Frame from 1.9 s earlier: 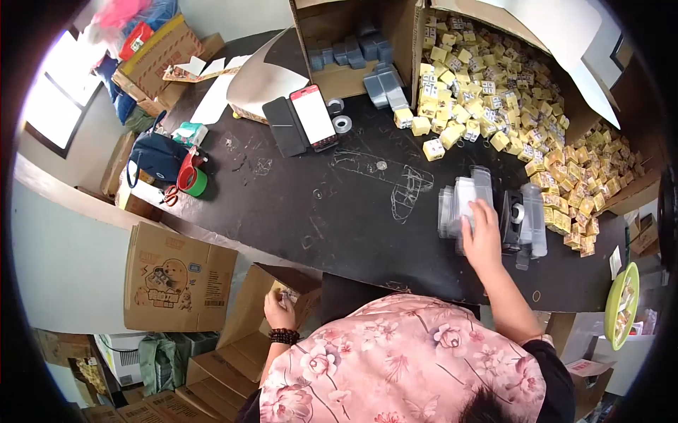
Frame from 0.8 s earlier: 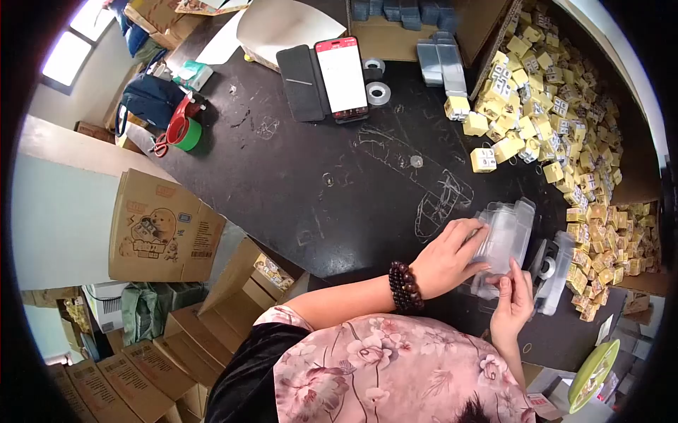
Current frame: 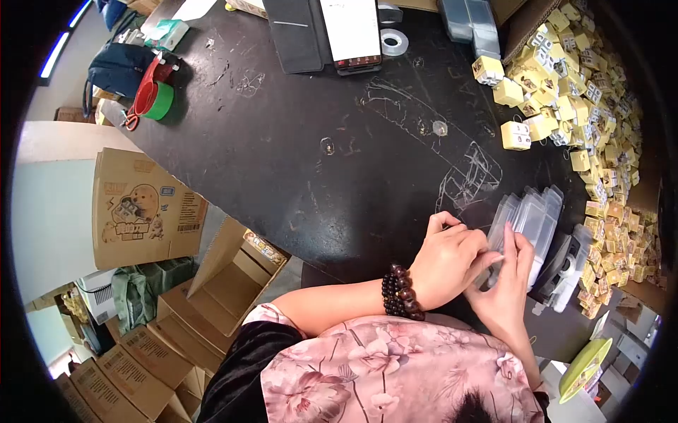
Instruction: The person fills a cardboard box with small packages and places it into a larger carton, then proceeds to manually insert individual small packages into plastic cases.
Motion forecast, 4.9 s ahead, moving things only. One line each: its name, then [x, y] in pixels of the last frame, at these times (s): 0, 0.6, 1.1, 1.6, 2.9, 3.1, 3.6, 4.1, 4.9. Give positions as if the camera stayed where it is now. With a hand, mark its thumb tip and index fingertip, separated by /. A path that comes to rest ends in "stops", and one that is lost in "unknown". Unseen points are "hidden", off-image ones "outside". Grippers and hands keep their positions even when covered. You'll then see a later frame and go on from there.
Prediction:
clear plastic case: [498, 254] [484, 322] [503, 330] [548, 331] [576, 287] [577, 288] [578, 284] [569, 279] [541, 315]
small orange-yellow printed box: hidden hidden hidden [588, 290] [596, 322] [598, 309] [593, 300] [575, 284] [556, 307]
left hand: [495, 262]/[479, 258] [457, 322]/[464, 316] [468, 336]/[479, 336] [547, 332]/[555, 314] [567, 312]/[588, 274] [567, 310]/[587, 279] [564, 306]/[585, 279] [562, 306]/[580, 297] [544, 306]/[562, 285]
right hand: [472, 276]/[510, 224] [520, 178]/[535, 139] [607, 260]/[609, 256] [580, 293]/[595, 284] [596, 323]/[613, 302] [596, 318]/[605, 293] [584, 312]/[604, 283] [566, 300]/[585, 274] [565, 312]/[567, 300]

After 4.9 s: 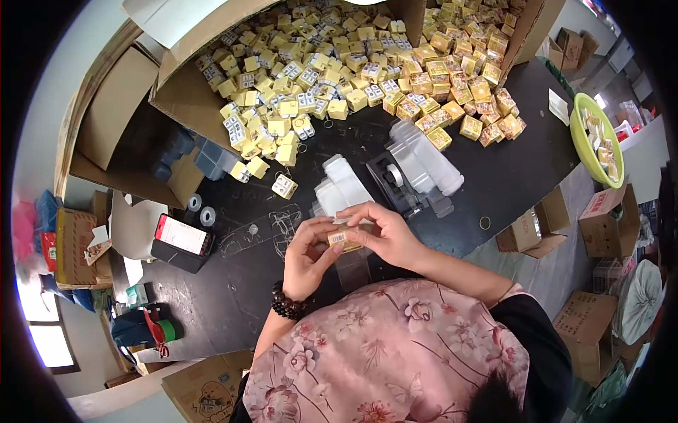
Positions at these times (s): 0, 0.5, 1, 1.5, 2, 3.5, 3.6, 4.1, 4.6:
clear plastic case: [350, 252] [349, 246] [392, 250] [400, 244] [368, 230] [282, 247] [286, 250] [308, 248] [321, 257]
small orange-yellow printed box: [347, 237] [350, 235] [397, 239] [404, 233] [370, 224] [284, 262] [287, 264] [308, 263] [333, 270]
yellow keychain with white keys: [284, 186] [284, 186] [284, 186] [284, 186] [284, 186] [287, 244] [289, 246] [309, 246] [318, 252]
left hand: [340, 248]/[336, 224] [346, 242]/[330, 213] [391, 237]/[397, 226] [398, 235]/[399, 224] [373, 249]/[383, 235] [312, 253]/[278, 226] [318, 257]/[287, 228] [336, 263]/[310, 226] [297, 250]/[324, 227]
right hand: [350, 233]/[350, 224] [356, 223]/[351, 220] [420, 202]/[419, 201] [419, 223]/[415, 223] [388, 227]/[385, 237] [303, 243]/[301, 237] [309, 243]/[303, 236] [322, 236]/[320, 225] [330, 262]/[317, 237]

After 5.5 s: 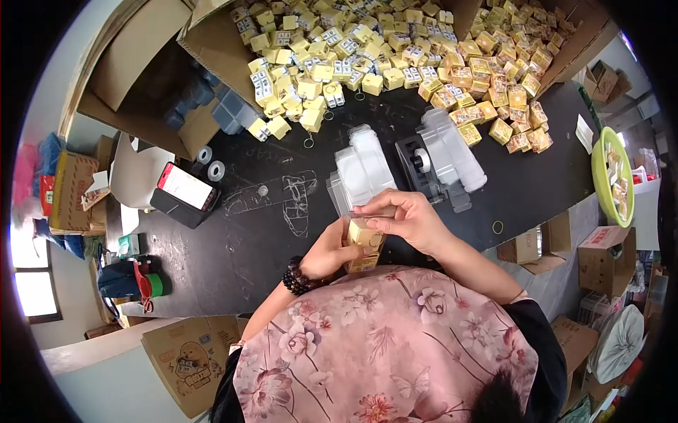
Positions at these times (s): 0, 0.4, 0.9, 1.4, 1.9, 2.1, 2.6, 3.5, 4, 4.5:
clear plastic case: [363, 244] [379, 252] [406, 223] [413, 215] [378, 228] [268, 190] [257, 200] stops
small orange-yellow printed box: [361, 260] [376, 266] [400, 238] [406, 222] [377, 245] [268, 201] [255, 211] stops
yellow keychain with white keys: [366, 235] [380, 248] [409, 216] [416, 211] [377, 220] [269, 186] [258, 192] stops
clear plastic case: hidden hidden hidden hidden hidden [363, 176] [364, 174] [374, 216] [414, 251] [365, 193]
small orange-yellow printed box: [500, 131] [500, 131] [500, 131] [500, 131] [500, 131] [500, 131] [500, 131] [500, 131] [499, 131] [408, 187]
left hand: [367, 250]/[371, 223] [373, 218]/[394, 228] [409, 192]/[424, 199] [415, 211]/[411, 179] [371, 217]/[383, 205] [277, 194]/[249, 179] [359, 185]/[345, 158] [371, 226]/[370, 215] [374, 257]/[390, 244] [361, 219]/[357, 186]
right hand: [372, 222]/[365, 212] [393, 241]/[382, 226] [447, 195]/[442, 197] [443, 223]/[437, 224] [390, 227]/[403, 228] [370, 188]/[385, 156] [384, 177]/[391, 147] [370, 237]/[369, 209] [499, 141]/[504, 117] [407, 195]/[407, 166]

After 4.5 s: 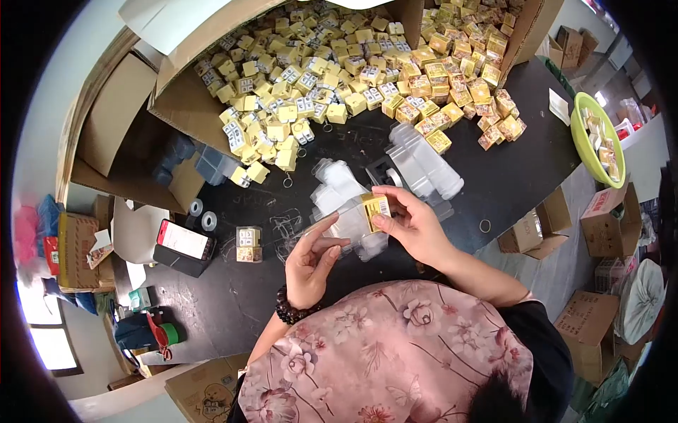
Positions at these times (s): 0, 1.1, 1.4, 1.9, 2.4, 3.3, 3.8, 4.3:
clear plastic case: [337, 225] [321, 233] [323, 237] [352, 216] [343, 256] [350, 259] [357, 258] [392, 250]
small orange-yellow printed box: [377, 211] [357, 214] [348, 222] [355, 203] [340, 241] [352, 246] [359, 247] [398, 237]
left hand: [338, 250]/[330, 220] [327, 257]/[321, 231] [334, 260]/[330, 236] [346, 290]/[356, 264] [345, 257]/[335, 225] [353, 259]/[339, 220] [359, 257]/[358, 229] [396, 240]/[400, 216]
right hand: [375, 220]/[373, 192] [364, 225]/[359, 192] [359, 229]/[348, 200] [368, 210]/[375, 188] [350, 242]/[342, 229] [361, 229]/[359, 227] [369, 237]/[369, 236] [417, 207]/[413, 208]

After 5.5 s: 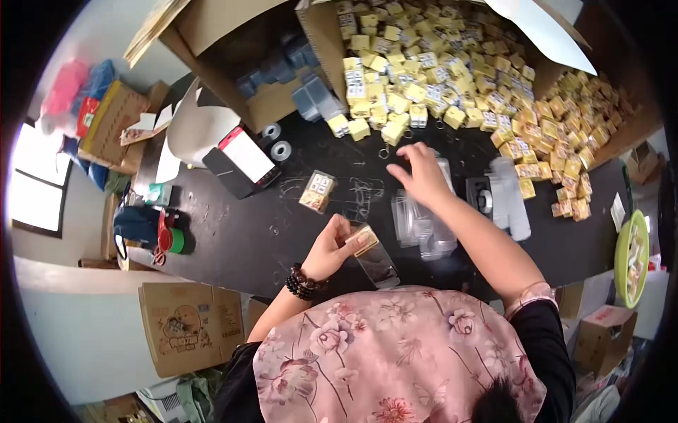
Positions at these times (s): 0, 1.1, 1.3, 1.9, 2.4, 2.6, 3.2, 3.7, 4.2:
clear plastic case: [372, 257] [389, 216] [401, 221] [420, 237] [410, 264] [416, 265] [419, 266] [451, 255] [457, 256]
small orange-yellow printed box: [362, 240] [380, 227] [395, 238] [423, 258] [411, 279] [415, 281] [415, 282] [443, 268] [449, 268]
yellow keychain with white keys: [393, 133] [392, 219] [407, 225] [421, 233] [411, 259] [416, 258] [424, 259] [457, 250] [463, 250]
left hand: [361, 242]/[348, 233] [388, 226]/[383, 189] [411, 247]/[402, 198] [396, 237]/[423, 208] [403, 237]/[427, 237] [408, 243]/[429, 242] [418, 276]/[431, 247] [466, 235]/[473, 232] [473, 231]/[479, 234]
right hand: [391, 168]/[402, 156] [408, 221]/[414, 200] [423, 236]/[425, 223] [437, 241]/[441, 207] [415, 252]/[421, 242] [417, 251]/[426, 240] [434, 248]/[428, 240] [500, 237]/[499, 233] [485, 249]/[481, 248]

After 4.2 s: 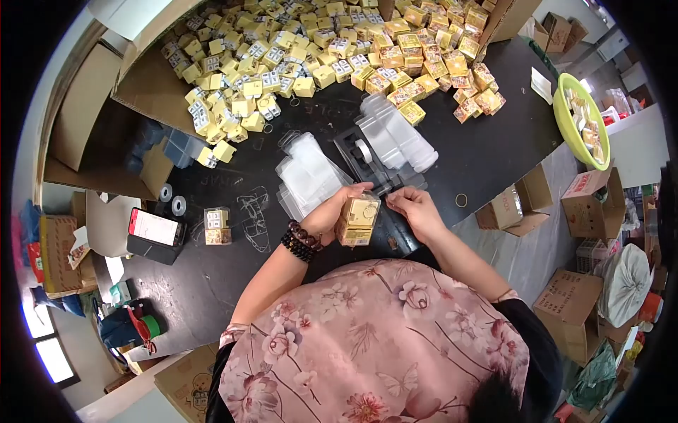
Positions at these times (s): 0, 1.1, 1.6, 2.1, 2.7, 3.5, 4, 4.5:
clear plastic case: [359, 220] [290, 233] [237, 225] stops
small orange-yellow printed box: [356, 236] [294, 251] [236, 236] stops
yellow keychain with white keys: [361, 211] [287, 225] [238, 217] stops
clear plastic case: hidden hidden [291, 183] [303, 195] [374, 244] [284, 205] [296, 203] [301, 195]
small orange-yellow printed box: hidden hidden hidden hidden [489, 96] [310, 209] [329, 184] [310, 186]
left hand: [357, 189]/[373, 186] [281, 225]/[282, 204] [278, 206]/[265, 186] [312, 215]/[304, 218] [343, 261]/[356, 236] [309, 223]/[286, 178] [296, 222]/[295, 195] [304, 228]/[305, 205]
right hand: [391, 196]/[387, 198] [315, 225]/[331, 217] [300, 177]/[299, 162] [325, 234]/[320, 179] [484, 102]/[497, 88] [319, 238]/[306, 190] [340, 195]/[326, 163] [329, 193]/[336, 163]

